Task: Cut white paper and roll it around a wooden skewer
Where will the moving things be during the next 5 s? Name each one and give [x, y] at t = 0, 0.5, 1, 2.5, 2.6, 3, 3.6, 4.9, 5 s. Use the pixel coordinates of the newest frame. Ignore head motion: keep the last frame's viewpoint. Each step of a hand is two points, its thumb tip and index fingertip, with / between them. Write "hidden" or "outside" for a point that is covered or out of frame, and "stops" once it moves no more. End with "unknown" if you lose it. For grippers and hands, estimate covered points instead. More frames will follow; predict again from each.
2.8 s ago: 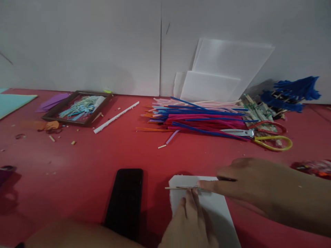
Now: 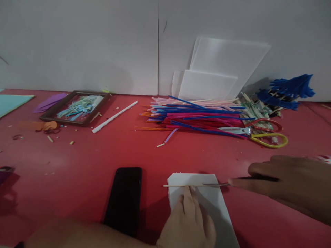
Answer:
black and green utility knife: [239, 182] [239, 168] [239, 156] [246, 161] stops
white paper sheet with a clipped corner: [203, 209] [203, 209] [202, 209] hidden [203, 201] stops
left hand: [194, 219]/[201, 207] [199, 219]/[199, 207] [203, 212]/[199, 203] unknown

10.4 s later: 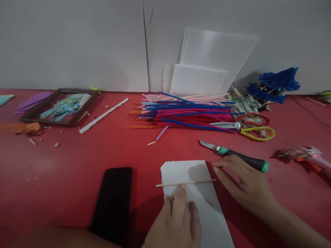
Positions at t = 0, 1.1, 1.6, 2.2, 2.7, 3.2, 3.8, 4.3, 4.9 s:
black and green utility knife: [234, 155] [225, 156] [229, 157] stops
right hand: [217, 167]/[213, 168] [221, 156]/[216, 150] [208, 181]/[202, 185] stops

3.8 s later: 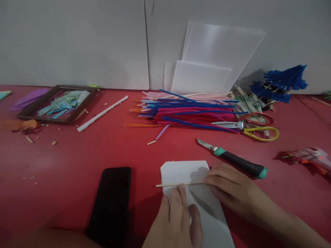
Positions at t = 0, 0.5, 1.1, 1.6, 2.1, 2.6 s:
left hand: [190, 223]/[193, 205] [193, 224]/[191, 206] [193, 222]/[191, 206] [192, 223]/[193, 204] [192, 224]/[196, 206] [197, 219]/[196, 204]

